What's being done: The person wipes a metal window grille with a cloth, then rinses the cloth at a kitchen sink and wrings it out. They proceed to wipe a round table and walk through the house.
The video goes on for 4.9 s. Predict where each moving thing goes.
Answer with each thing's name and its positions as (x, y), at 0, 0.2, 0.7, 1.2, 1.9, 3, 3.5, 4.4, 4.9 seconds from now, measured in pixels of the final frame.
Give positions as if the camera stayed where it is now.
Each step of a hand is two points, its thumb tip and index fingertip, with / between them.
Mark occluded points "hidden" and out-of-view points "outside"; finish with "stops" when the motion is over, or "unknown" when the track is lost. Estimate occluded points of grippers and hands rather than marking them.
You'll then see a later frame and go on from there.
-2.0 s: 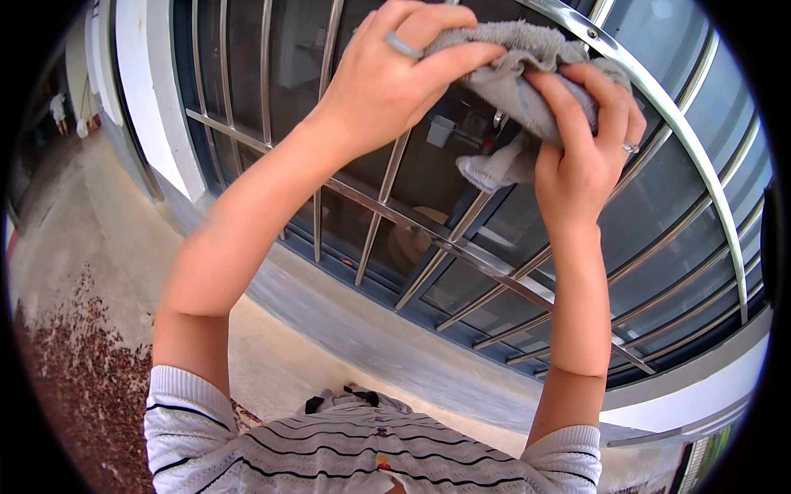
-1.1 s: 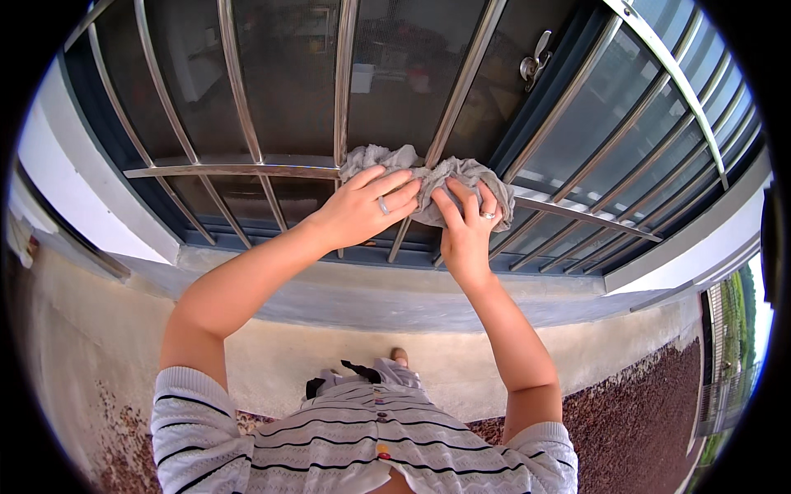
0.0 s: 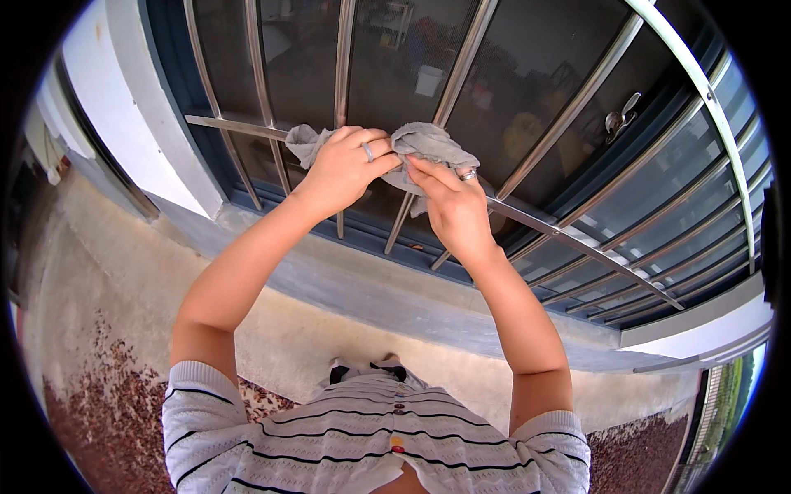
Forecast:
gray cleaning cloth: (402, 153) (420, 200) outside outside (337, 134) (371, 172) (303, 144) outside (231, 83)
left hand: (378, 171)/(391, 162) (382, 218)/(395, 212) outside (354, 11)/outside (332, 157)/(336, 130) (336, 192)/(354, 170) (271, 160)/(281, 143) outside (224, 123)/(221, 98)
right hand: (435, 193)/(416, 172) (436, 236)/(419, 223) outside (350, 27)/outside (370, 161)/(363, 148) (390, 196)/(385, 182) (299, 170)/(297, 146) (179, 11)/outside (211, 129)/(214, 97)

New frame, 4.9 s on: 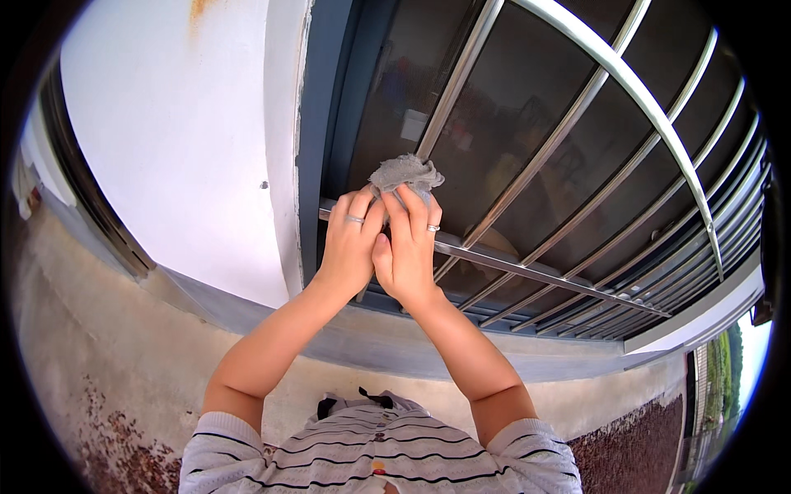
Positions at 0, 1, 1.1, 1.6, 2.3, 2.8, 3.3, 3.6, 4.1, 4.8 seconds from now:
gray cleaning cloth: (405, 180) (464, 245) (445, 262) (375, 237) (366, 305) (412, 303) (425, 318) (459, 309) (450, 323) (420, 230)
left hand: (385, 226)/(384, 194) (435, 275)/(452, 256) (417, 285)/(434, 267) (360, 255)/(369, 239) (353, 326)/(359, 313) (400, 328)/(409, 314) (414, 336)/(424, 322) (448, 332)/(460, 316) (435, 330)/(450, 317) (387, 255)/(400, 240)
right hand: (381, 236)/(385, 195) (463, 285)/(465, 259) (451, 293)/(449, 268) (376, 274)/(370, 253) (380, 324)/(376, 322) (420, 325)/(419, 315) (442, 333)/(437, 329) (465, 335)/(464, 321) (465, 327)/(456, 317) (423, 255)/(417, 235)

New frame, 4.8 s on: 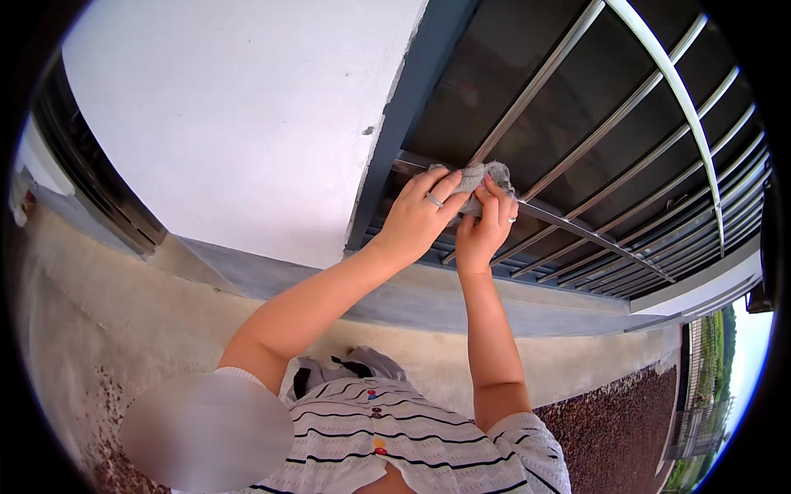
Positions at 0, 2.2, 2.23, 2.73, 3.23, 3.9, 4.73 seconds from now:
gray cleaning cloth: (478, 184) (171, 108) (176, 103) (246, 59) (293, 25) (356, 1) outside
left hand: (447, 208)/(462, 193) (157, 117)/(166, 103) (163, 109)/(173, 95) (233, 58)/(246, 50) (281, 25)/(294, 20) (345, 7)/(348, 10) outside
right hand: (477, 208)/(476, 188) (175, 119)/(182, 104) (180, 115)/(189, 98) (237, 73)/(258, 57) (295, 24)/(300, 28) (351, 4)/(353, 1) outside

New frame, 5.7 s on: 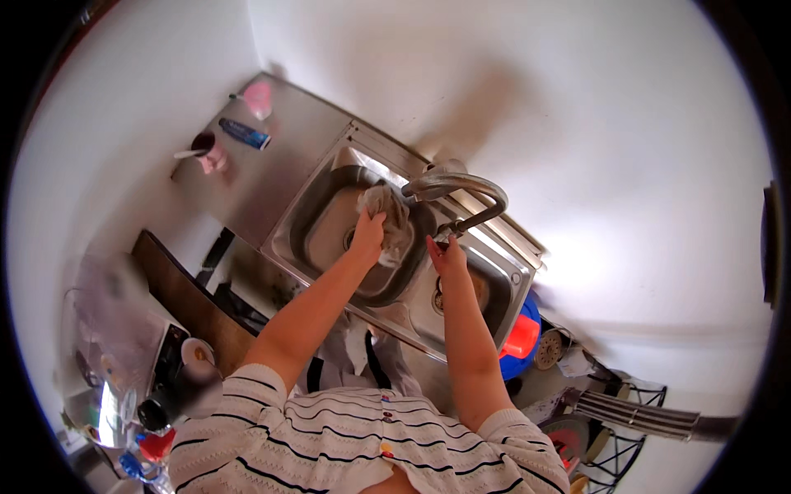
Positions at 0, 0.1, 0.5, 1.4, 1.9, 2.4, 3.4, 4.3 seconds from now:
gray cleaning cloth: (389, 220) (389, 211) (393, 209) (367, 205) (365, 224) (384, 219) (380, 226) (389, 228)
left hand: (382, 213)/(379, 200) (384, 206)/(381, 195) (388, 204)/(382, 191) (363, 228)/(350, 222) (353, 217)/(344, 210) (377, 211)/(376, 200) (377, 205)/(390, 207) (388, 239)/(375, 236)
right hand: (452, 233)/(441, 237) (448, 239)/(440, 239) (442, 238)/(433, 239) (385, 183)/(380, 180) (382, 216)/(381, 199) (390, 191)/(377, 198) (380, 197)/(389, 205) (392, 201)/(400, 198)

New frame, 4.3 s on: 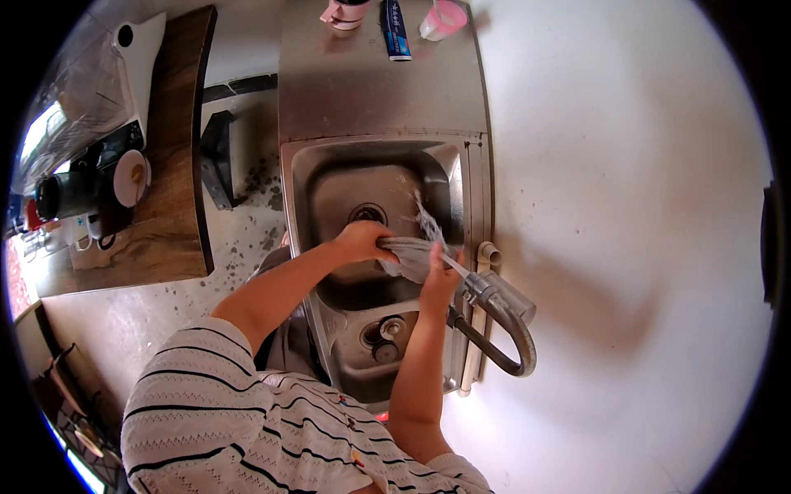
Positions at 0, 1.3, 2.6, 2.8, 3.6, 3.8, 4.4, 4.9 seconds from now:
gray cleaning cloth: (407, 256) (396, 251) (403, 245) (399, 231) (389, 233) (400, 253) (397, 243) (409, 224)
left hand: (396, 263)/(388, 244) (412, 223)/(412, 234) (407, 215)/(409, 231) (406, 200)/(407, 216) (396, 214)/(403, 230) (398, 230)/(405, 243) (380, 245)/(368, 222) (406, 231)/(411, 224)
right hand: (438, 245)/(444, 244) (412, 237)/(414, 233) (430, 217)/(426, 222) (403, 231)/(407, 224) (392, 231)/(395, 248) (419, 226)/(420, 242) (435, 233)/(435, 231) (421, 244)/(429, 230)

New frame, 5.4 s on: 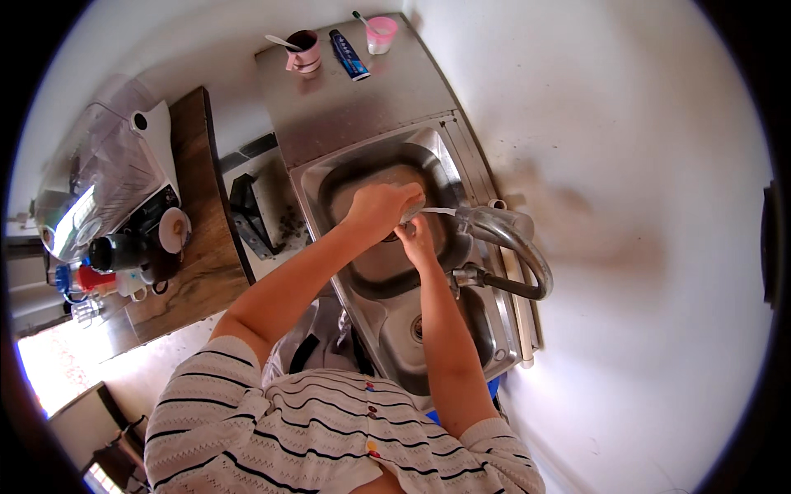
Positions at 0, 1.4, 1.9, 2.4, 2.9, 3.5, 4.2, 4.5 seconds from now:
gray cleaning cloth: (409, 215) (413, 220) (407, 221) (431, 231) (397, 225) (410, 228) (409, 214) (413, 219)
left hand: (413, 200)/(409, 197) (406, 205)/(419, 214) (407, 208)/(421, 216) (427, 234)/(421, 227) (393, 204)/(407, 208) (404, 203)/(413, 211) (399, 192)/(411, 192) (393, 211)/(399, 212)
right hand: (394, 225)/(404, 214) (411, 221)/(426, 206) (408, 206)/(411, 211) (437, 204)/(419, 209) (399, 218)/(401, 214) (430, 192)/(427, 211) (435, 207)/(442, 219) (420, 215)/(432, 211)

